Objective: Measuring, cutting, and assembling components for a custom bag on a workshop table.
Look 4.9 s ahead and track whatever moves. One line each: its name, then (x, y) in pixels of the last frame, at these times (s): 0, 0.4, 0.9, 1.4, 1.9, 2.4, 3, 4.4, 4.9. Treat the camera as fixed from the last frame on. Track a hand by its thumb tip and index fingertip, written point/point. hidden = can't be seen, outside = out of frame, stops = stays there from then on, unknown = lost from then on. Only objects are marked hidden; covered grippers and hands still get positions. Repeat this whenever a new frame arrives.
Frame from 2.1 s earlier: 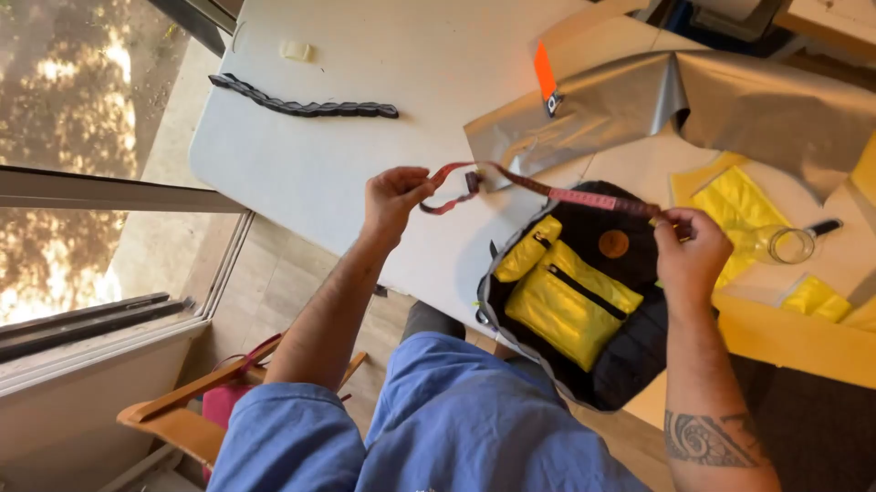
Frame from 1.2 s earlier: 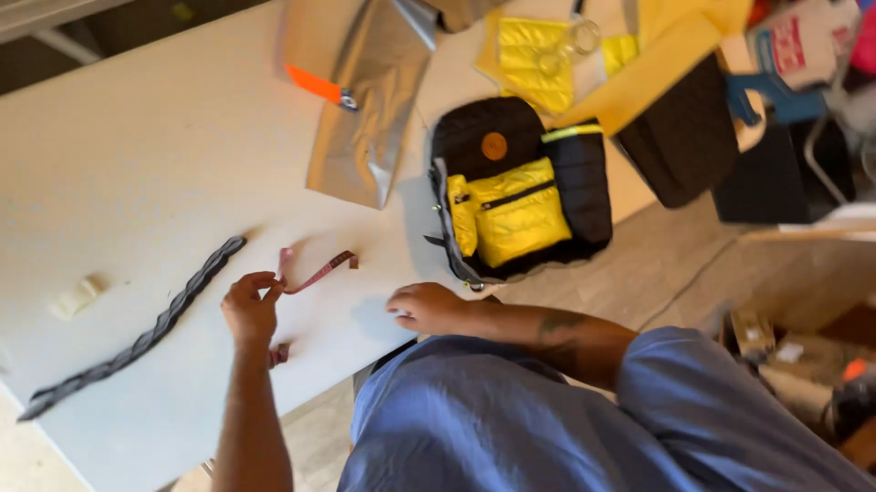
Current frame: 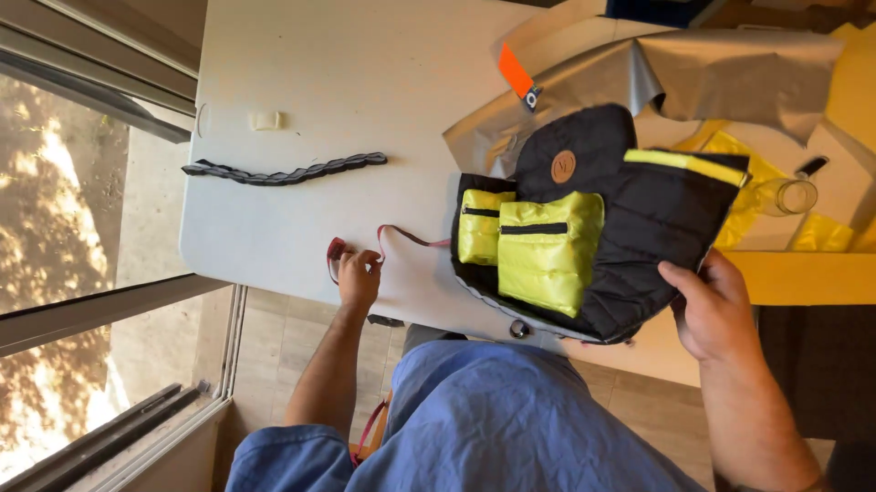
red measuring tape: (383, 235) (382, 238) (392, 237) (414, 241) (463, 249) (486, 289) (468, 278) (427, 298) (450, 320)
black and yellow quilted bag: (589, 230) (519, 162) (392, 123) stops
scissors with black and yellow handles: (520, 328) (520, 328) (520, 328) (556, 299) (858, 240) (821, 216) stops
orange strip with navy ends: (517, 75) (517, 75) (517, 75) (517, 75) (517, 75) (517, 75) (517, 75) (529, 393) (540, 374)
left hand: (374, 265)/(378, 257) (370, 265)/(374, 259) (387, 271)/(395, 265) (408, 273)/(416, 262) (461, 276)/(459, 271) (476, 293)/(475, 300) (453, 293)/(447, 296) (456, 347)/(467, 348) (460, 415)/(478, 390)
right hand: (664, 267)/(665, 247) (550, 168)/(561, 152) (517, 266)/(556, 251) (545, 320)/(560, 298) (830, 254)/(871, 241) (831, 207)/(867, 195) (547, 215)/(554, 184) (565, 310)/(571, 301) (611, 320)/(614, 309)

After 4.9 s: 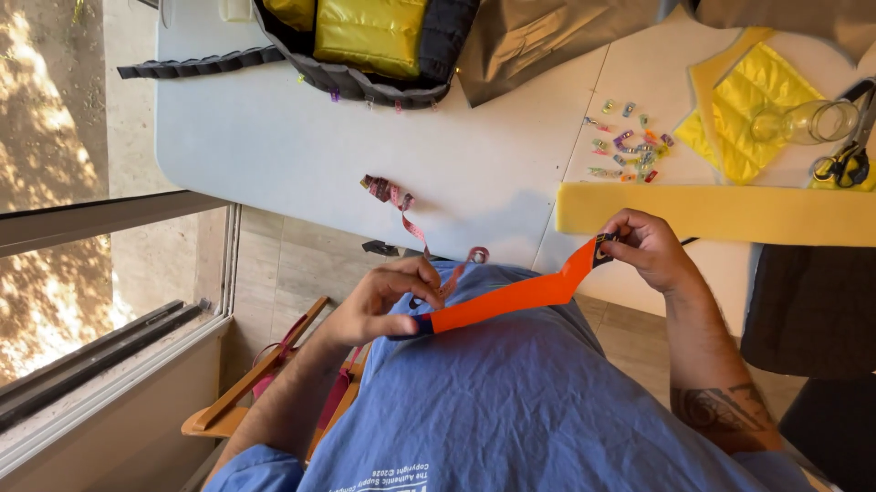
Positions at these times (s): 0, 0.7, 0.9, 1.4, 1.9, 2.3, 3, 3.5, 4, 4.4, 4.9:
red measuring tape: (415, 232) (402, 241) (398, 241) (404, 223) (500, 199) (460, 203) (411, 177) (414, 176) (412, 179) (414, 178) (465, 198)
orange strip with navy ends: (513, 297) (455, 340) (460, 352) (436, 250) (537, 222) (596, 207) (595, 200) (598, 194) (588, 201) (593, 193) (587, 194)
left hand: (417, 330)/(442, 308) (400, 306)/(401, 316) (396, 316)/(401, 328) (347, 248)/(352, 250) (439, 206)/(445, 199) (496, 190)/(502, 184) (505, 187)/(506, 177) (505, 180)/(504, 168) (500, 187)/(497, 171) (498, 175)/(497, 161) (481, 171)/(478, 154)
right hand: (598, 248)/(603, 237) (478, 270)/(485, 257) (436, 261)/(442, 252) (541, 243)/(549, 237) (640, 230)/(649, 227) (698, 217)/(709, 216) (690, 212)/(701, 209) (688, 208)/(699, 208) (678, 212)/(690, 213) (691, 206)/(703, 206) (696, 211)/(713, 198)

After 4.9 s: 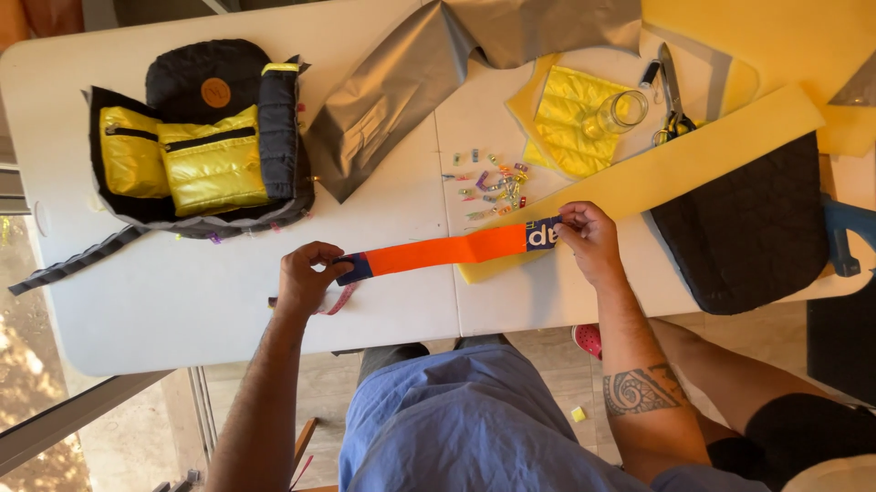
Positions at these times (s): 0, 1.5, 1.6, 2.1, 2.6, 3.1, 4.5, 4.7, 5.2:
red measuring tape: (339, 299) (329, 293) (331, 291) (326, 283) (327, 279) (365, 264) (352, 259) (355, 257) (403, 250)
orange strip with navy ends: (452, 250) (453, 242) (451, 236) (470, 230) (473, 242) (473, 256) (476, 256) (479, 256) (480, 263)
left hand: (348, 268)/(340, 254) (346, 268)/(341, 255) (350, 268)/(343, 255) (350, 273)/(349, 258) (341, 279)/(346, 265) (335, 287)/(339, 270) (415, 302)/(408, 267) (420, 290)/(427, 262) (410, 287)/(423, 266)
right hand: (554, 227)/(561, 211) (551, 207)/(553, 192) (537, 213)/(546, 193) (549, 207)/(552, 192) (547, 208)/(554, 194) (538, 219)/(539, 202) (545, 229)/(551, 224) (548, 230)/(553, 225) (547, 242)/(553, 235)

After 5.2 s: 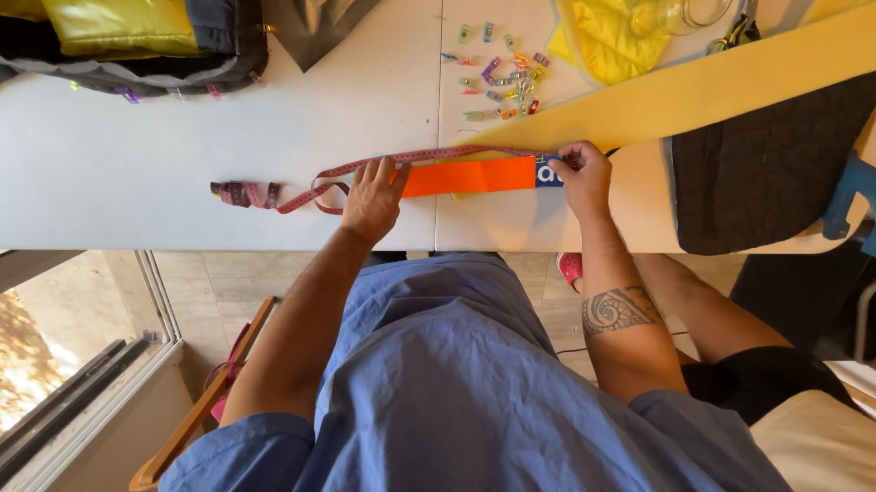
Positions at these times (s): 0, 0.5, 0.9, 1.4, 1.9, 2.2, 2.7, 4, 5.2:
red measuring tape: (390, 159) (399, 162) (403, 159) (334, 206) (339, 204) (339, 204) (369, 200) (295, 211) (261, 205)
orange strip with navy ends: (472, 175) (470, 178) (469, 179) (446, 203) (443, 209) (450, 213) (451, 218) (440, 205) (434, 207)
left hand: (388, 190)/(406, 169) (386, 193)/(405, 169) (386, 188)/(403, 166) (367, 218)/(384, 194) (372, 215)/(381, 194) (454, 194)/(465, 180) (437, 196)/(439, 198) (370, 221)/(366, 196) (346, 212)/(319, 193)
right hand: (551, 161)/(560, 153) (549, 168)/(561, 165) (548, 168)/(568, 170) (529, 194)/(538, 192) (529, 195)/(539, 197) (529, 196)/(539, 196) (528, 199)/(540, 199) (531, 196)/(540, 198) (526, 201)/(537, 203)

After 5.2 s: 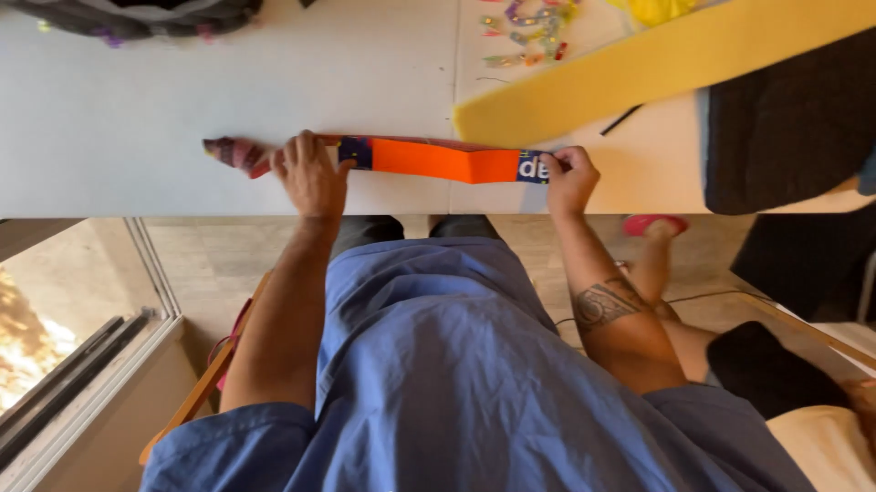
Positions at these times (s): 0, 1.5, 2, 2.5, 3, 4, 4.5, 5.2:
red measuring tape: (260, 159) (348, 136) (368, 134) (336, 136) (294, 146) (286, 144) stops
left hand: (352, 168)/(322, 146) (339, 145)/(338, 137) (342, 145)/(337, 137) (340, 146)/(326, 130) (348, 144)/(320, 144) stops

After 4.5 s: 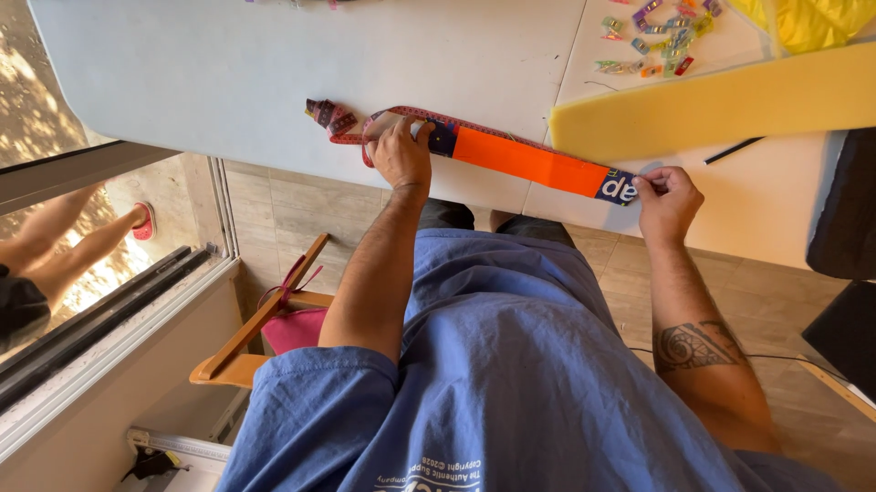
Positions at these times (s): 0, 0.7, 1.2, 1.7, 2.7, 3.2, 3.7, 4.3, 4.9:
red measuring tape: (381, 116) (377, 114) (414, 111) (384, 97) (731, 286) outside outside outside hidden
orange strip with navy ends: (531, 163) (529, 156) (568, 174) (599, 181) (599, 181) (599, 181) (599, 181) (582, 169) (433, 165)
left hand: (435, 124)/(414, 121) (431, 126)/(411, 118) (403, 111)/(408, 111) (357, 133)/(356, 127) (821, 336)/(851, 313) (564, 250)/(585, 218) (404, 250)/(390, 240) (422, 242)/(420, 225) (296, 324)/(295, 318)
right hand: (636, 179)/(646, 176) (638, 175)/(650, 171) (680, 197)/(687, 190) (722, 217)/(729, 221) (758, 225)/(714, 146) outside outside (636, 212)/(682, 183) (446, 247)/(457, 242)

